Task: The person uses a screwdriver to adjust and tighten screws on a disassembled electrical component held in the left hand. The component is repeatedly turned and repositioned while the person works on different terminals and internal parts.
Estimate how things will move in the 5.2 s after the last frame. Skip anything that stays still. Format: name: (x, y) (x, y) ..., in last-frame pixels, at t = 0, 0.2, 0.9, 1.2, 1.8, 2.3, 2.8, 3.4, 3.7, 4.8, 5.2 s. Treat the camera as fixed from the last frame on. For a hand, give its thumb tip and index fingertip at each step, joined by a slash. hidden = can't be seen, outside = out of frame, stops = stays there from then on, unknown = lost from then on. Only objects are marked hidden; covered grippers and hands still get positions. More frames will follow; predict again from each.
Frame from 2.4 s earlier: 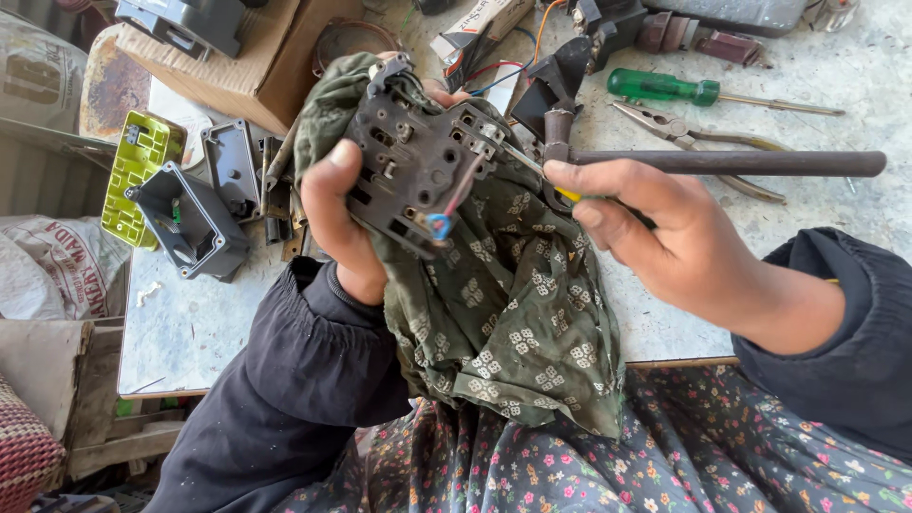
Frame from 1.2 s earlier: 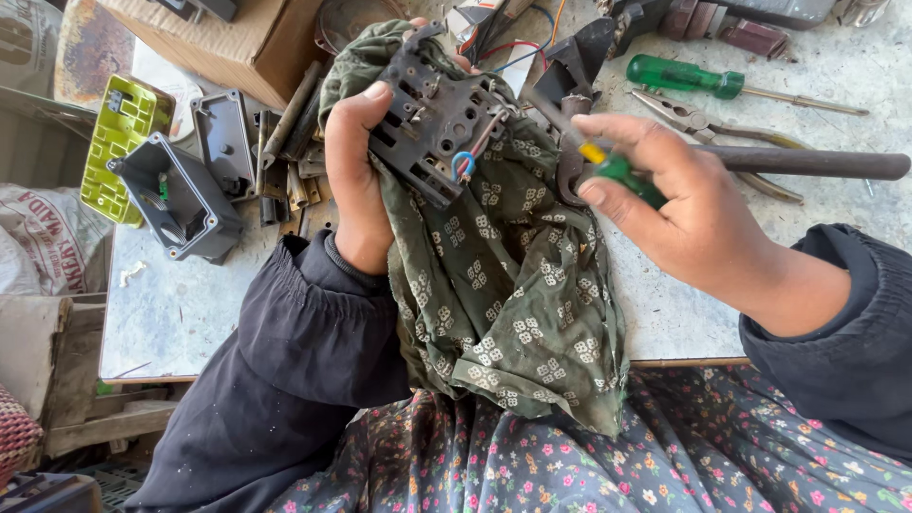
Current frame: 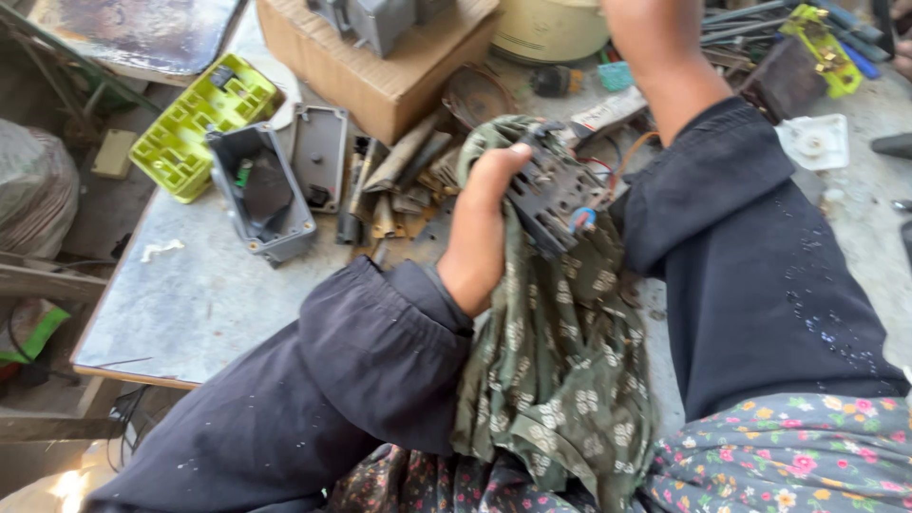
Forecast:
black electrical component with wires: (559, 192) (565, 194) (547, 205) (563, 209) (554, 202) (578, 216) (598, 227) (577, 224) (585, 221) (600, 235) (582, 226)
green patterned cloth: (556, 349) (556, 347) (563, 361) (584, 358) (580, 355) (604, 357) (625, 358) (606, 367) (587, 363) (614, 357) (616, 351)
green screwdriver with yellow collar: (665, 61) (660, 14) (628, 327) (649, 292) (654, 283) (661, 283) (651, 269) (646, 273) (648, 271) (626, 281) (635, 281)
left hand: (511, 154)/(540, 162) (519, 154)/(555, 163) (513, 166)/(568, 124) (521, 169)/(579, 132) (515, 157)/(576, 123) (550, 182)/(583, 125) (582, 222)/(582, 146) (555, 218)/(565, 143) (571, 215)/(585, 152) (591, 247)/(596, 167) (557, 190)/(586, 149)

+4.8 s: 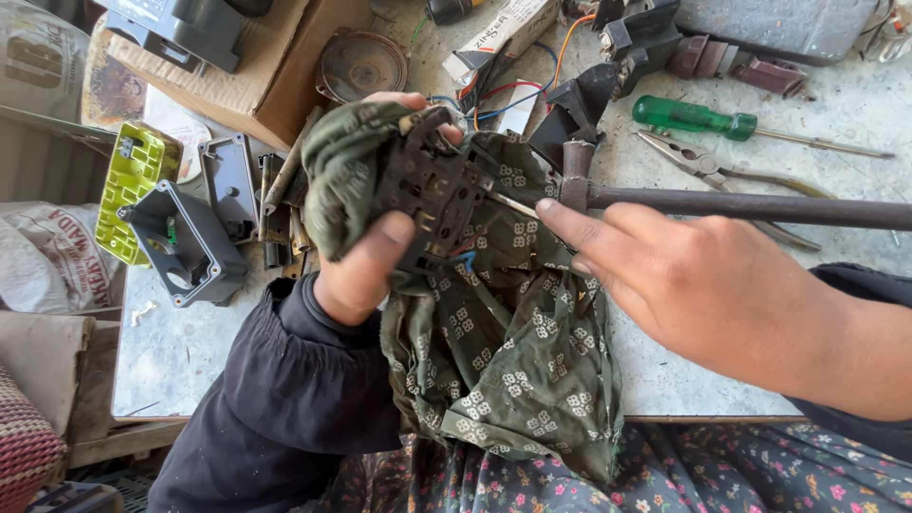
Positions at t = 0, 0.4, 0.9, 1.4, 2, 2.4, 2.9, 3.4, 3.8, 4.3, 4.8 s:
black electrical component with wires: (436, 197) (405, 198) (400, 185) (402, 190) (417, 199) (414, 217) (398, 184) (413, 205) (400, 192) (393, 181) (397, 178)
green patterned cloth: (492, 335) (494, 327) (494, 324) (495, 325) (500, 335) (495, 345) (485, 330) (481, 348) (489, 341) (483, 329) (472, 340)
green screwdriver with yellow collar: (542, 217) (525, 225) (520, 224) (522, 216) (533, 207) (570, 221) (536, 219) (532, 209) (541, 221) (526, 214) (542, 208)
left hand: (410, 224)/(410, 113) (318, 184)/(385, 98) (312, 149)/(408, 123) (313, 157)/(402, 110) (342, 200)/(381, 101) (342, 230)/(374, 126) (325, 163)/(424, 115) (355, 208)/(384, 111) (322, 191)/(385, 119) (317, 157)/(415, 111) (313, 183)/(371, 75)
right hand: (604, 281)/(547, 200) (597, 296)/(544, 212) (592, 293)/(540, 211) (605, 288)/(543, 206) (610, 276)/(545, 199) (599, 260)/(528, 208) (537, 251)/(509, 190) (587, 267)/(533, 196) (535, 258)/(513, 194) (526, 245)/(512, 179) (540, 245)/(520, 172)

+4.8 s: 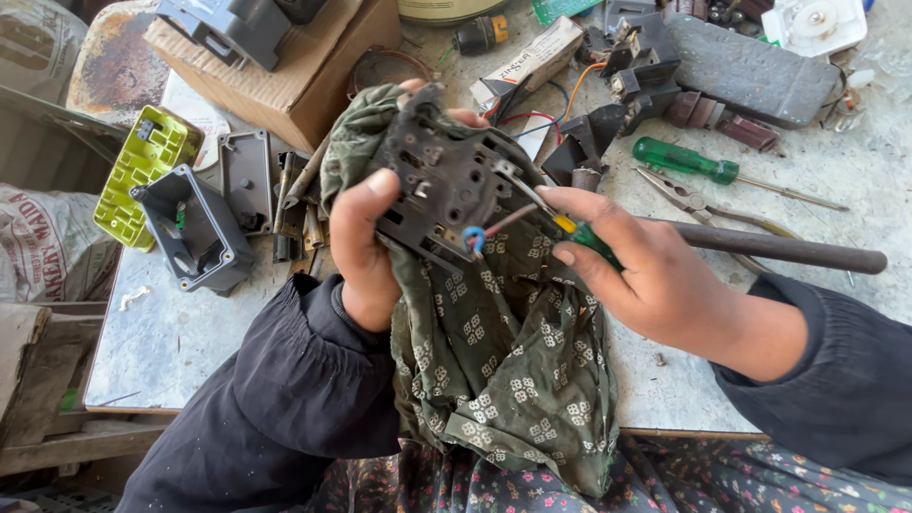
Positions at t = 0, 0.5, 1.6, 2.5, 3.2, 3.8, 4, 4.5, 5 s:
black electrical component with wires: (446, 182) (474, 187) (522, 195) (437, 221) (461, 229) (488, 226) (489, 222) (503, 238) (503, 234)
green patterned cloth: (502, 335) (494, 334) (540, 335) (516, 324) (516, 335) (521, 336) stops
green screwdriver with yellow collar: (566, 224) (558, 215) (573, 249) (606, 259) (555, 252) (564, 250) (564, 251) (572, 265) (572, 264)
left hand: (378, 177)/(431, 92) (438, 223)/(446, 101) (525, 241)/(503, 158) (372, 169)/(440, 129) (412, 205)/(455, 131) (458, 219)/(472, 113) (461, 219)/(480, 117) (469, 251)/(492, 153) (474, 242)/(490, 152)
right hand: (560, 257)/(550, 189) (600, 261)/(569, 198) (602, 288)/(557, 222) (614, 296)/(577, 224) (595, 310)/(560, 237) (598, 305)/(565, 239) (600, 304)/(568, 241) (607, 308)/(574, 253) (608, 309)/(578, 255)

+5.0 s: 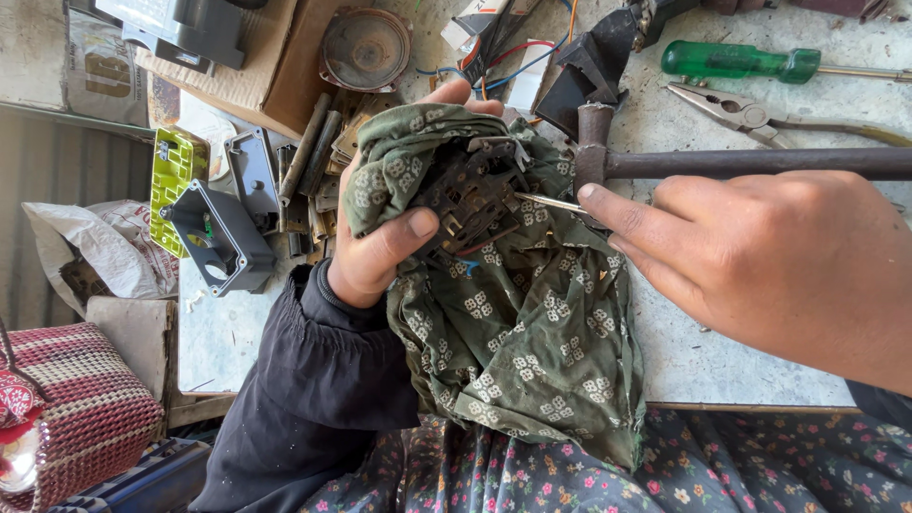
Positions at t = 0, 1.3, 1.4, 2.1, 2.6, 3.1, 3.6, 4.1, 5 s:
black electrical component with wires: (473, 200) (424, 175) (422, 175) (411, 166) (418, 163) (439, 167) (433, 173) (420, 148) (367, 162)
green patterned cloth: (513, 313) (516, 311) (512, 309) (508, 305) (511, 306) (520, 300) (521, 301) (523, 290) (482, 311)
green screwdriver with yellow collar: (581, 209) (577, 213) (562, 226) (584, 208) (581, 207) (583, 202) (568, 195) (544, 190) (530, 197)
left hand: (426, 222)/(450, 98) (337, 160)/(416, 108) (334, 147)/(409, 112) (321, 146)/(414, 100) (325, 147)/(385, 101) (351, 164)/(388, 110) (352, 165)/(400, 126) (334, 147)/(360, 125) (275, 150)/(360, 94)
right hand: (633, 257)/(587, 198) (580, 250)/(556, 201) (561, 254)/(548, 206) (597, 243)/(558, 180) (600, 244)/(555, 177) (597, 237)/(554, 177) (578, 221)/(535, 172) (536, 213)/(517, 166) (525, 233)/(507, 193)

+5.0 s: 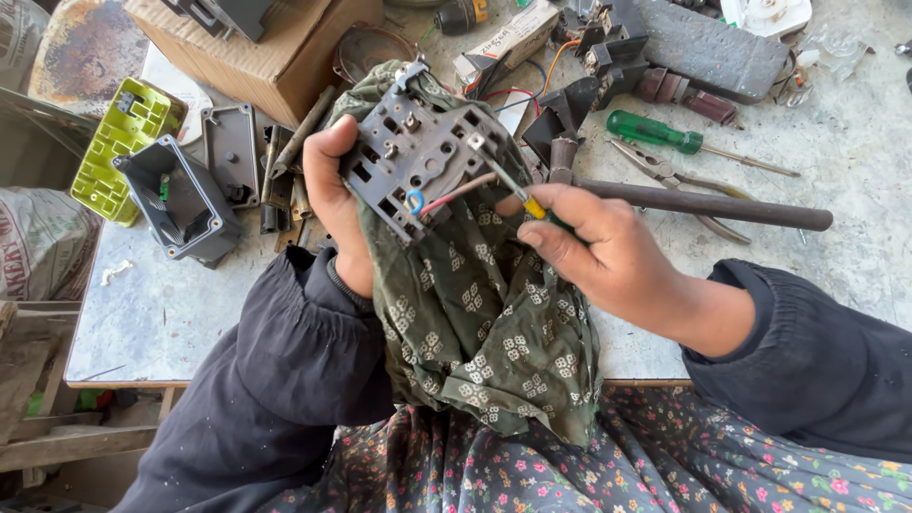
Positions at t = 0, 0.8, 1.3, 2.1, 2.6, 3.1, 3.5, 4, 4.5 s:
black electrical component with wires: (418, 154) (414, 166) (422, 162) (434, 173) (442, 181) (428, 169) (495, 142) (499, 161) (502, 157)
green screwdriver with yellow collar: (534, 208) (551, 236) (551, 217) (557, 207) (546, 194) (557, 215) (578, 168) (580, 173) (635, 159)
left hand: (343, 123)/(431, 102) (342, 124)/(447, 90) (340, 130)/(402, 115) (366, 170)/(407, 111) (383, 176)/(408, 112) (353, 141)/(446, 114) (472, 170)/(453, 108) (484, 205)/(470, 120) (492, 213)/(463, 130)
right hand: (528, 233)/(514, 204) (550, 259)/(532, 229) (554, 243)/(540, 186) (562, 236)/(539, 180) (562, 232)/(533, 180) (569, 239)/(533, 191) (585, 187)/(563, 145) (580, 197)/(567, 148) (642, 176)/(632, 151)

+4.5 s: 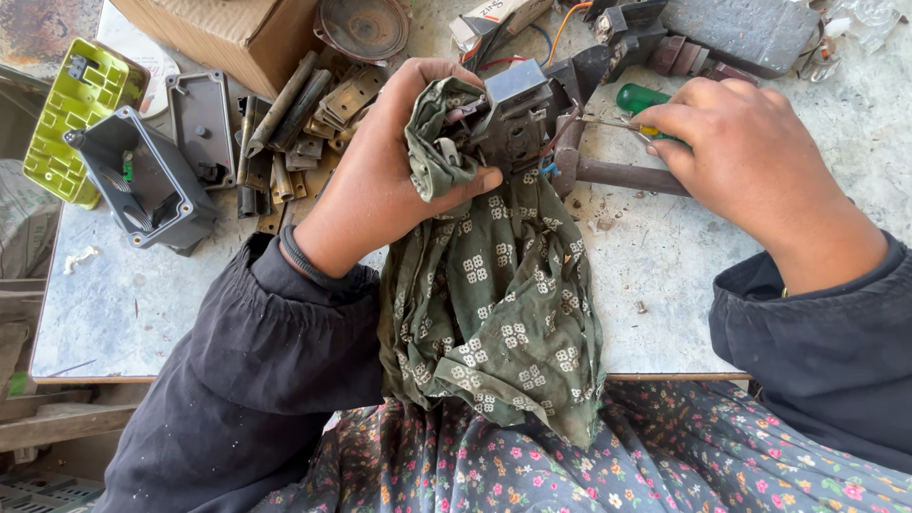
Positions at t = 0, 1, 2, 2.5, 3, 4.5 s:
black electrical component with wires: (510, 121) (521, 130) (553, 217) (563, 246) (560, 242) (543, 251)
green patterned cloth: (489, 285) (477, 289) (515, 261) (540, 235) (538, 232) (520, 260)
green screwdriver with yellow collar: (648, 131) (631, 173) (617, 271) (593, 288) (588, 286) (649, 288)
left hand: (496, 186)/(468, 88) (517, 201)/(486, 112) (470, 285)/(549, 226) (506, 298)/(531, 268) (514, 294)/(512, 265) (510, 305)/(534, 220)
right hand: (655, 150)/(646, 122) (626, 178)/(627, 146) (601, 283)/(604, 274) (594, 305)/(584, 293) (589, 300)/(580, 289) (670, 297)/(625, 265)

